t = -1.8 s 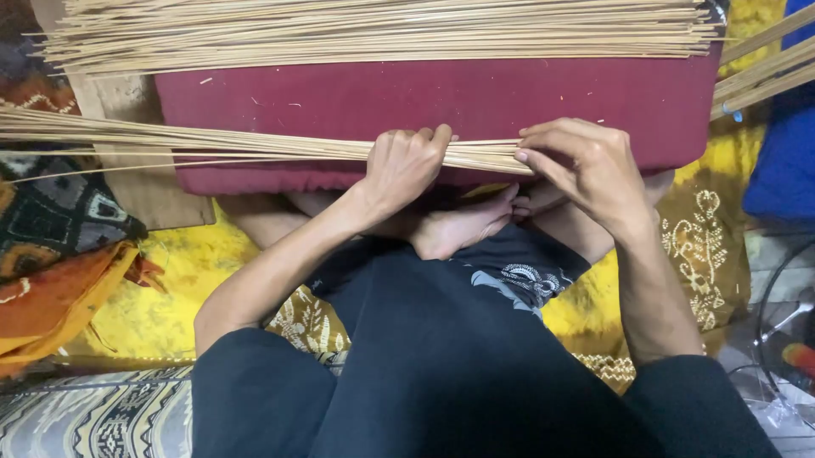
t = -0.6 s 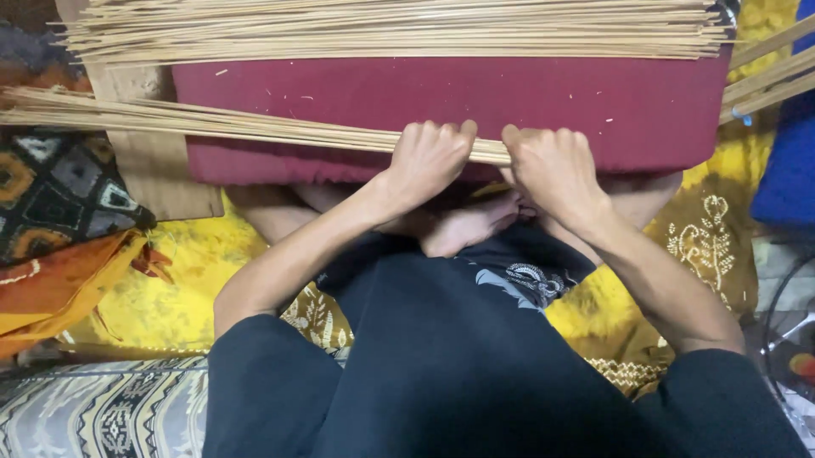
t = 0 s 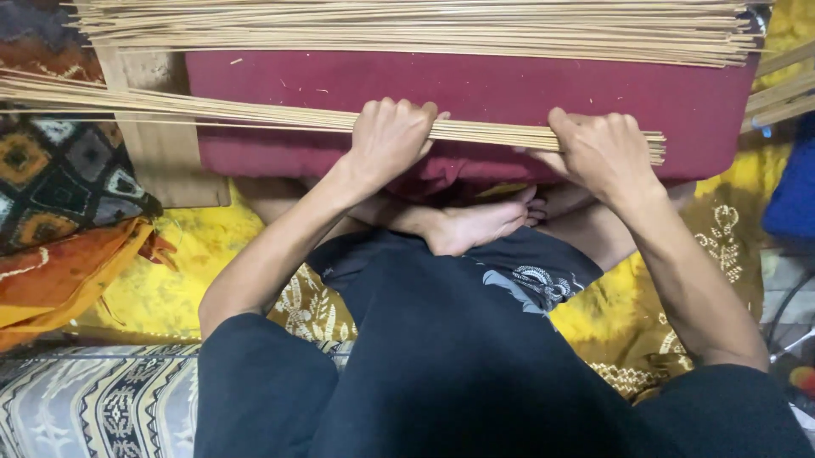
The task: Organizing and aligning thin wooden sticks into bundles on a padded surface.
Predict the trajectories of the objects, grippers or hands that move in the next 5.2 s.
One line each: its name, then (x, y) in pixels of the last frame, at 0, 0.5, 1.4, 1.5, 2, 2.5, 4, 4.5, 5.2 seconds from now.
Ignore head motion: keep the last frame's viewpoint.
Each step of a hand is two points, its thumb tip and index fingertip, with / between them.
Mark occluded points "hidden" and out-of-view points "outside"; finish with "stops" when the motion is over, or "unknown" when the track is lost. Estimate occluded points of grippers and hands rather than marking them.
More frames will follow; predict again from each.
small bundle of thin wooden sticks: (334, 121) (360, 123) (348, 122) (346, 122) (353, 120) (353, 115) (362, 111) stops
left hand: (424, 128)/(415, 126) (461, 137)/(434, 118) (476, 136)/(460, 75) (471, 134)/(454, 74) (479, 130)/(454, 66) (515, 107)/(496, 97) (511, 82)/(496, 86) (527, 101)/(514, 91) (518, 98)/(502, 93)
right hand: (546, 152)/(571, 135) (533, 139)/(580, 130) (598, 107)/(595, 87) (591, 117)/(593, 102) (591, 107)/(599, 102) (584, 120)/(603, 100) (618, 138)/(623, 128) (641, 115)/(648, 94) (634, 109)/(647, 112)

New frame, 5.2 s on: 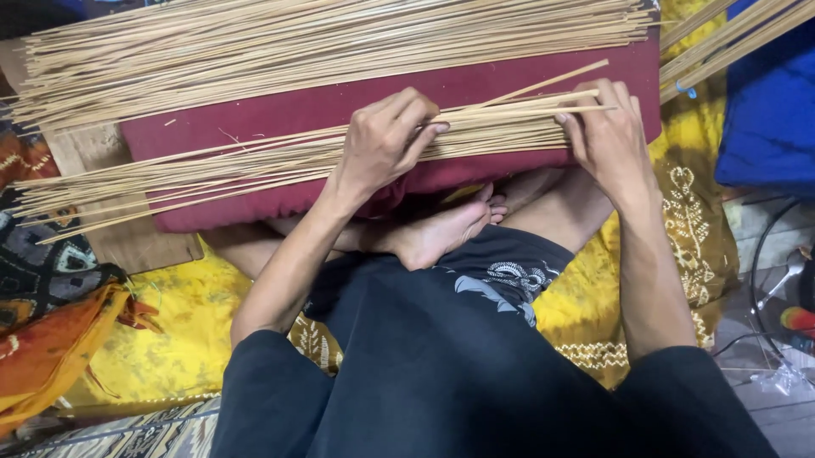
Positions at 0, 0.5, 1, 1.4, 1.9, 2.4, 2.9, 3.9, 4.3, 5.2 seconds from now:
left hand: (444, 120)/(429, 117) (434, 115)/(435, 99) (443, 117)/(428, 117) (431, 121)/(430, 115) (439, 119)/(429, 116) (440, 127)/(437, 125) (431, 127)/(430, 124) (437, 129)/(433, 124) (435, 127)/(428, 123) (424, 126)/(412, 119)
right hand: (561, 110)/(573, 110) (558, 130)/(562, 113) (557, 126)/(562, 118) (570, 128)/(569, 116) (565, 123)/(573, 122) (571, 121)/(589, 73) (558, 141)/(564, 134) (543, 146)/(541, 136) (561, 115)/(569, 82) (541, 133)/(546, 125)

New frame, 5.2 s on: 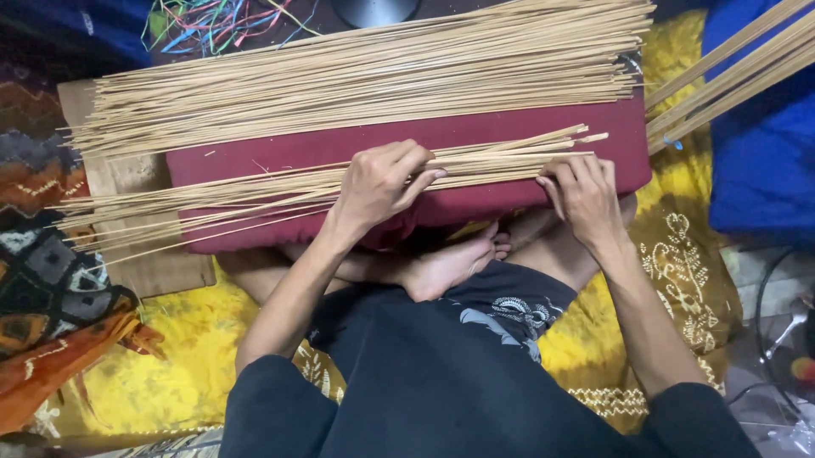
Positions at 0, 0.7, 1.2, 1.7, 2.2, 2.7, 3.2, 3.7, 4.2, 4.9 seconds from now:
right hand: (541, 179)/(546, 172) (543, 175)/(548, 158) (543, 178)/(549, 170) (542, 177)/(544, 171) (542, 165)/(557, 168) (540, 180)/(545, 176) (544, 169)/(553, 146) (531, 166)/(539, 163) (533, 167)/(546, 149) (531, 179)/(535, 172)

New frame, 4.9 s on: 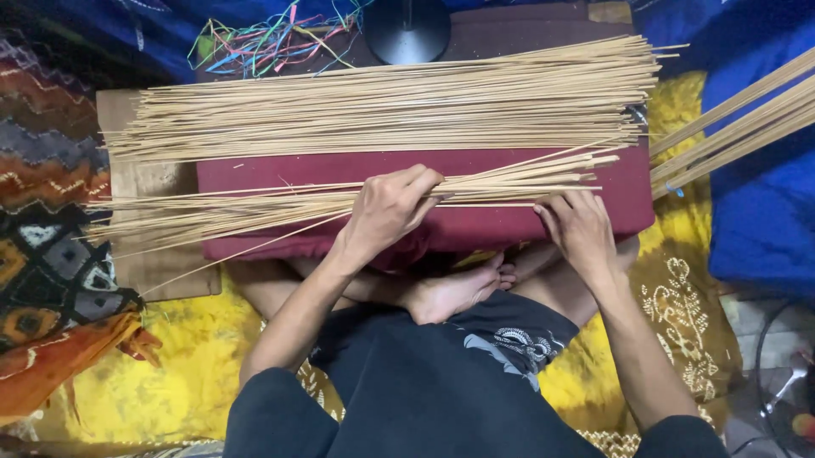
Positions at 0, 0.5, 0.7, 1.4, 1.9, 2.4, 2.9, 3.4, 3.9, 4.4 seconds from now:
right hand: (539, 211)/(543, 205) (542, 216)/(548, 212) (546, 209)/(548, 202) (545, 206)/(555, 201) (545, 193)/(555, 187) (551, 182)/(550, 177) (548, 193)/(553, 177) (540, 198)/(548, 193) (555, 184)/(563, 173) (539, 225)/(527, 229)

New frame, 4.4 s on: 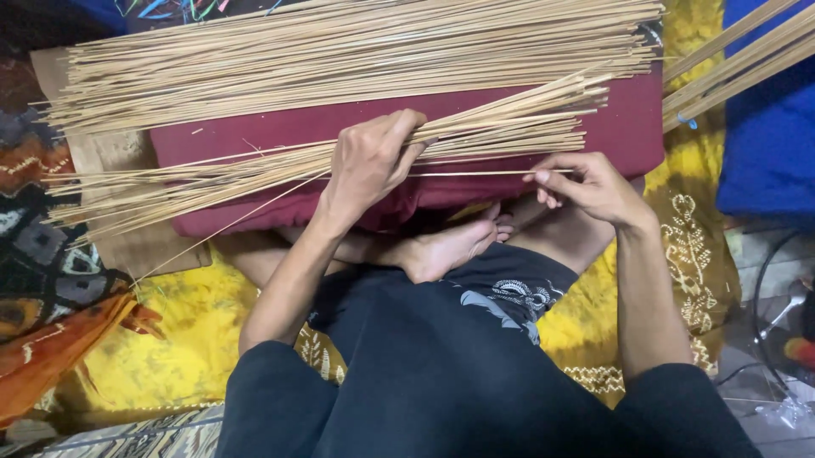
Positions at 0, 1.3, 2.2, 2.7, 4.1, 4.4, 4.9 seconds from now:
left hand: (425, 141)/(422, 127) (433, 141)/(425, 133) (425, 143)/(423, 132) (426, 144)/(428, 120) (422, 161)/(426, 138) (417, 151)/(419, 128) (412, 149)/(413, 127)
right hand: (541, 173)/(527, 178) (550, 139)/(554, 129) (566, 133)/(574, 113) (551, 140)/(549, 128) (567, 145)/(575, 151) (563, 122)/(580, 97) (533, 122)/(542, 121)

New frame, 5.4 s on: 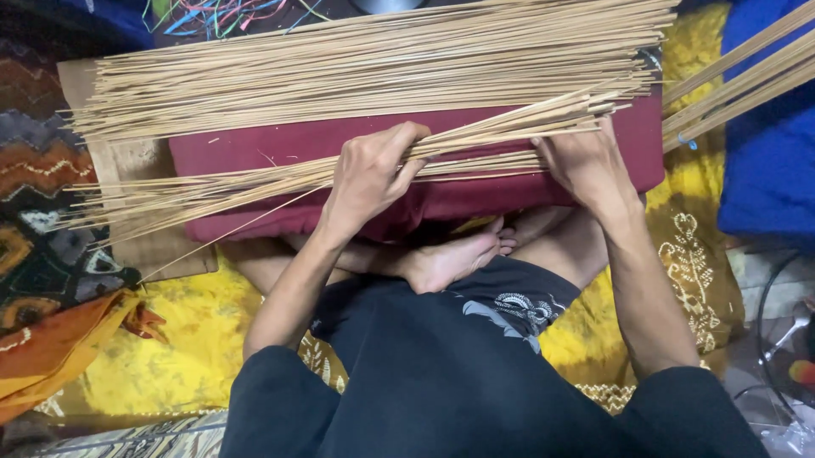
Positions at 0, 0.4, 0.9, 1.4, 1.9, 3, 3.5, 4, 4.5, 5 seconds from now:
left hand: (423, 159)/(426, 140) (426, 164)/(431, 133) (430, 164)/(425, 155) (427, 163)/(424, 148) (419, 158)/(413, 141) (427, 147)/(419, 132) (427, 155)/(418, 137) (412, 156)/(406, 137) (409, 156)/(409, 138) (417, 153)/(417, 127)
right hand: (544, 146)/(548, 140) (558, 158)/(567, 152) (559, 153)/(568, 142) (560, 140)/(568, 140) (564, 147)/(570, 140) (561, 147)/(567, 141) (572, 147)/(579, 136) (544, 155)/(547, 145) (529, 152)/(534, 144) (545, 169)/(540, 133)

